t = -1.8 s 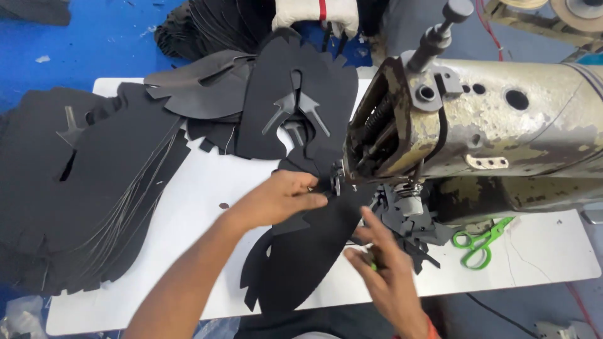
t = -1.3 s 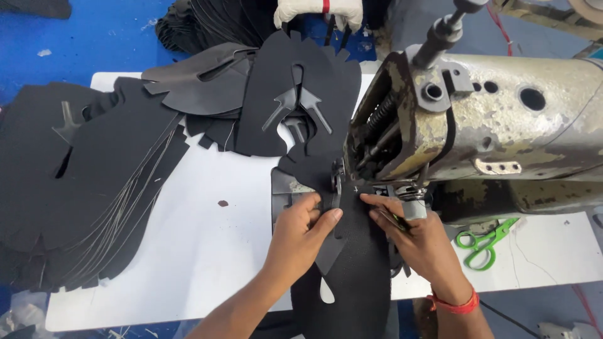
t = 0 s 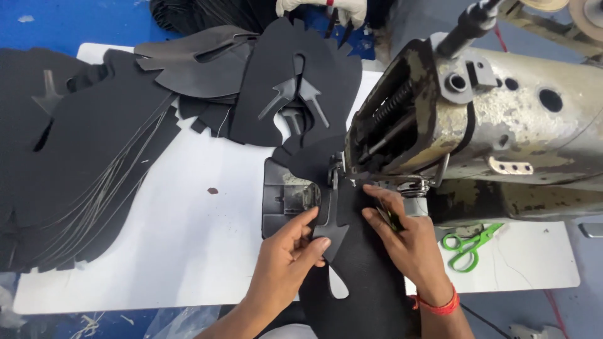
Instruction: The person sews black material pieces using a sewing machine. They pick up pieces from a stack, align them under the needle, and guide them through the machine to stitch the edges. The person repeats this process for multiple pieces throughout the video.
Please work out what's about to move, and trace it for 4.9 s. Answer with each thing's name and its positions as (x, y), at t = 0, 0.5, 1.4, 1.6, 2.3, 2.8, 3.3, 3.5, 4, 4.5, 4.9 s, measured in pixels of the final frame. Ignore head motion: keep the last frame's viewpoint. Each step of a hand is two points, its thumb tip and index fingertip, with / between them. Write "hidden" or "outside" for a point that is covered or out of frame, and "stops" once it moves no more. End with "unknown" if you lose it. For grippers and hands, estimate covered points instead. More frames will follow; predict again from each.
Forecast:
black shoe upper piece: (353, 252) (354, 243) (341, 227) (319, 236) (299, 204) (298, 198) (337, 220) (352, 220) (356, 213) stops
green-handled thread snips: (388, 217) (391, 209) (389, 211) (388, 211) (341, 238) (333, 230) (408, 237) (406, 230) (410, 240) (415, 250) (420, 260)
left hand: (326, 242)/(320, 211) (326, 232)/(321, 201) (322, 188)/(323, 157) (319, 179)/(328, 154) (322, 150)/(331, 127) (327, 149)/(333, 148) (311, 188)/(317, 168) (318, 203)/(321, 193) (324, 199)/(308, 200) (319, 179)/(307, 186) (318, 173)/(306, 180)
right hand: (364, 217)/(370, 190) (372, 205)/(374, 187) (371, 189)/(371, 183) (369, 204)/(371, 198) (321, 228)/(323, 222) (315, 220)/(313, 215) (387, 229)/(387, 208) (381, 233)/(383, 203) (388, 216)/(391, 193) (422, 193)/(410, 176) (398, 251)/(393, 228)

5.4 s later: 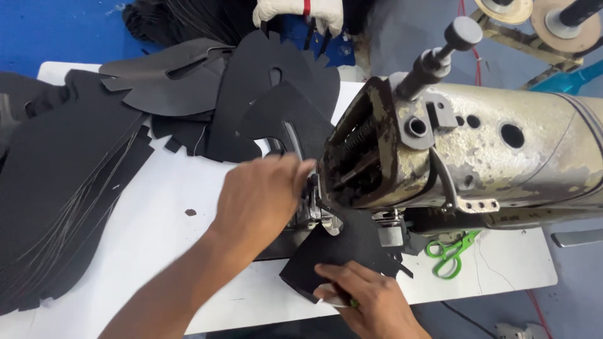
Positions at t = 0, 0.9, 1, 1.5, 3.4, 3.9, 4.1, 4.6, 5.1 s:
black shoe upper piece: (339, 235) (284, 187) (284, 187) (276, 183) (290, 179) stops
black shoe upper piece: (45, 169) (45, 169) (45, 169) (45, 169) (47, 170) outside (82, 201) (241, 294) (317, 320)
green-handled thread snips: (341, 301) (357, 237) (348, 231) (346, 225) hidden hidden hidden (507, 290) (385, 310)
grey arrow-shaped trim piece: hidden hidden hidden hidden (476, 232) (468, 234) (466, 235) (468, 251) (352, 285)
left hand: (306, 173)/(285, 188) (294, 211)/(281, 187) (293, 213)/(279, 189) (288, 207)/(276, 187) (112, 151)/(65, 133) outside (12, 229)/outside (276, 313)/(282, 295) (316, 285)/(326, 262)
right hand: (325, 299)/(322, 267) (331, 232)/(336, 227) (325, 228)/(332, 222) (322, 220)/(330, 221) (510, 227)/(504, 233) unknown

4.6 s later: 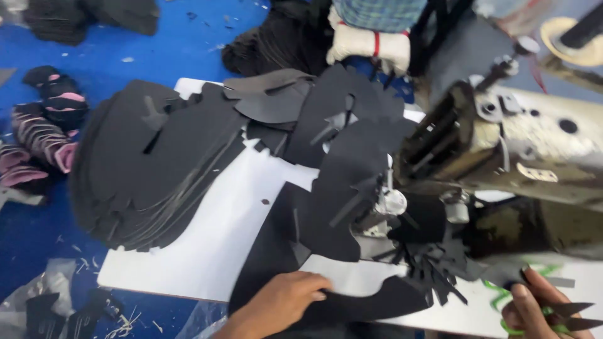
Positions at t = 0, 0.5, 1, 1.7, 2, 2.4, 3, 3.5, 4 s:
black shoe upper piece: (292, 273) (364, 303) (365, 311) (366, 305) (353, 300) (351, 301) (336, 295) (325, 262) (319, 231)
green-handled thread snips: (561, 318) (425, 317) (412, 303) (439, 288) (433, 296) (430, 297) (477, 292) (385, 234) hidden
grey arrow-shaped trim piece: (514, 274) (391, 289) (384, 275) (383, 272) (370, 263) (369, 265) (368, 264) (365, 242) (358, 217)
left hand: (320, 298)/(327, 283) (359, 276)/(368, 257) (361, 280)/(375, 259) (363, 277)/(367, 254) (351, 266)/(354, 246) (352, 266)/(356, 246) (350, 262)/(359, 244) (357, 236)/(356, 216) (350, 211)/(343, 188)
right hand: (520, 294)/(528, 279) (399, 304)/(403, 285) (385, 290)/(385, 270) (427, 272)/(446, 252) (406, 279)/(427, 294) (403, 282)/(424, 300) (446, 269)/(464, 267) (384, 245)/(387, 230) (378, 218)/(377, 203)

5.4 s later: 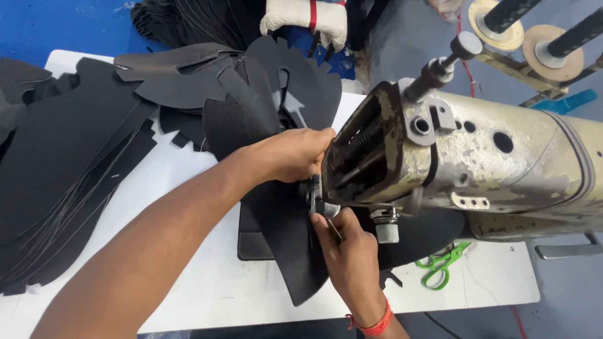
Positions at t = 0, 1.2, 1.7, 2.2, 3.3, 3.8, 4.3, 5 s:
black shoe upper piece: (278, 193) (277, 174) (280, 166) (280, 157) (290, 167) (291, 184) (273, 193) (299, 257)
green-handled thread snips: (334, 229) (340, 255) (331, 256) (338, 249) hidden hidden hidden hidden
grey arrow-shaped trim piece: hidden (312, 189) (315, 186) (312, 172) (314, 157) (314, 152) (284, 171) (282, 229)
left hand: (322, 170)/(324, 150) (310, 240)/(303, 210) (310, 239)/(303, 207) (310, 220)/(302, 189) (309, 204)/(305, 166) (305, 145)/(299, 117) (292, 159)/(269, 160) (274, 240)/(260, 249)
right hand: (315, 219)/(334, 233) (325, 247)/(322, 220) (326, 251)/(318, 216) (328, 243)/(320, 212) (341, 215)/(339, 205) (340, 213)/(335, 203) (354, 212)/(346, 196) (360, 215)/(346, 192)

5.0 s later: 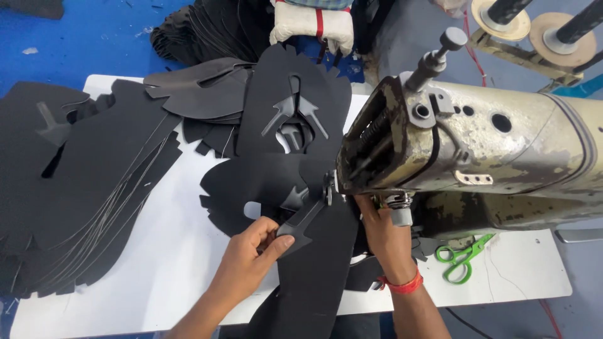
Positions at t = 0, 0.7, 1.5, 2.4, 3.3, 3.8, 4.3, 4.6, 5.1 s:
black shoe upper piece: (256, 188) (256, 188) (239, 159) (254, 136) (263, 132) (266, 127) (267, 124) (260, 94) (269, 106)
black shoe upper piece: (316, 254) (307, 262) (289, 270) (281, 271) (284, 264) (280, 268) (279, 262) (284, 261) (290, 255)
green-handled thread snips: hidden hidden (317, 242) hidden (307, 217) (312, 225) (306, 220) (315, 227) (394, 291)
grey arrow-shaped trim piece: (298, 227) (294, 227) (307, 213) hidden hidden hidden hidden (307, 203) (292, 223)
left hand: (290, 238)/(278, 247) (275, 224)/(279, 213) (275, 223)/(270, 230) (269, 219)/(268, 220) (280, 218)/(278, 215) (273, 215)/(273, 214) (269, 213)/(271, 210) (255, 188)/(265, 174) (273, 177)/(272, 152)
right hand: (373, 210)/(358, 189) (371, 209)/(371, 208) (294, 236)/(318, 234) (289, 219)/(309, 215) (292, 213)/(315, 207) (294, 216)/(315, 212) (289, 213)/(312, 205) (297, 223)/(317, 217) (378, 277)/(389, 276)

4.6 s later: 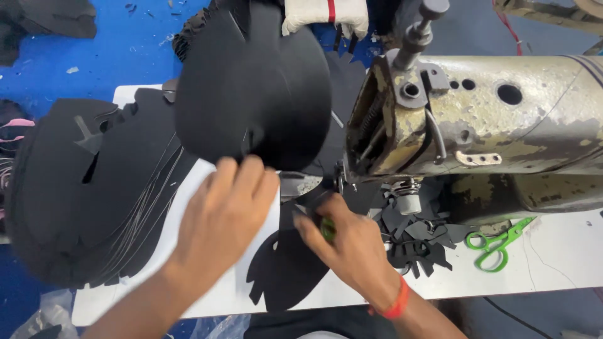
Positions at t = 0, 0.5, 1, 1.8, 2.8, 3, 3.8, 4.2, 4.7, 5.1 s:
black shoe upper piece: (253, 94) (276, 105) hidden hidden hidden hidden hidden hidden hidden hidden
black shoe upper piece: (297, 259) (305, 253) (305, 253) (370, 266) (371, 267) (368, 261) (363, 243) (349, 248) (306, 232) (308, 216)
green-handled thread snips: (322, 224) (419, 286) (419, 299) (395, 229) (402, 239) (402, 237) hidden hidden (357, 254) (333, 253)
grey arrow-shaped trim piece: (316, 200) (302, 221) (302, 221) (338, 250) (338, 251) (337, 244) (331, 215) (329, 213) hidden hidden
pile of black and grey shoe uppers: (341, 85) (257, 114) hidden hidden hidden hidden hidden hidden hidden hidden
left hand: (254, 189)/(262, 175) (285, 175)/(282, 150) (289, 117)/(291, 112) (327, 241)/(331, 238) (334, 263)/(325, 228) (333, 258)/(325, 224) (326, 222)/(322, 190) (320, 206)/(327, 177) (318, 178)/(320, 159) (326, 168)/(327, 150)
right hand: (302, 221)/(324, 214) (400, 272)/(413, 270) (399, 280)/(406, 278) (375, 233)/(371, 212) (377, 237)/(374, 215) (377, 231)/(373, 214) (374, 203)/(378, 198) (372, 215)/(373, 209) (335, 246)/(333, 240) (314, 242)/(310, 234)

